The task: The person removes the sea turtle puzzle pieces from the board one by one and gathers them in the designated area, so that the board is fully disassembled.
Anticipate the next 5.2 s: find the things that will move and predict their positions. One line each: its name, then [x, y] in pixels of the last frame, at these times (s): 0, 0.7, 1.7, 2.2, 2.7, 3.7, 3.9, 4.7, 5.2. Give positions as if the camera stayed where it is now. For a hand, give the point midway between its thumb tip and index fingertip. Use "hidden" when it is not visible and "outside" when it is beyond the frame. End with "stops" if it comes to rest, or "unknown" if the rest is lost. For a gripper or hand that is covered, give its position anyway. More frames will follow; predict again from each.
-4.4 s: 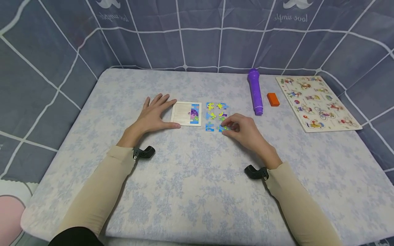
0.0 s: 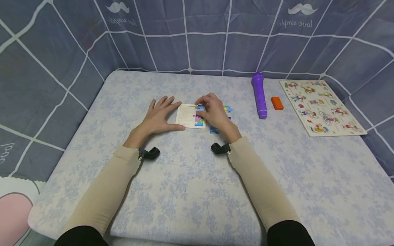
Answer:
blue corner puzzle piece: [201, 108] [198, 108] [236, 106] [237, 110] [238, 109] hidden hidden [238, 110] [238, 110]
right hand: [194, 109] [196, 108] [236, 101] [236, 105] [234, 110] [224, 108] [211, 111] [194, 117] [194, 117]

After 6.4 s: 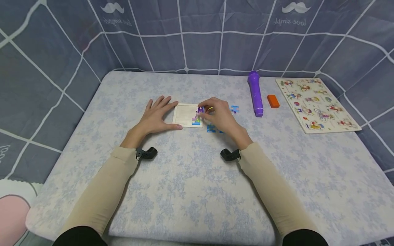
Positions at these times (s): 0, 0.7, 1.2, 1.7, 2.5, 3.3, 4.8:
purple puzzle piece: [201, 110] [235, 117] stops
right hand: [198, 111] [233, 117] [234, 120] [233, 120] [232, 118] [189, 120] [189, 120]

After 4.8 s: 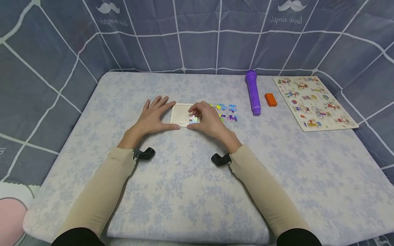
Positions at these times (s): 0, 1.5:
green and blue corner puzzle piece: [193, 120] [186, 124]

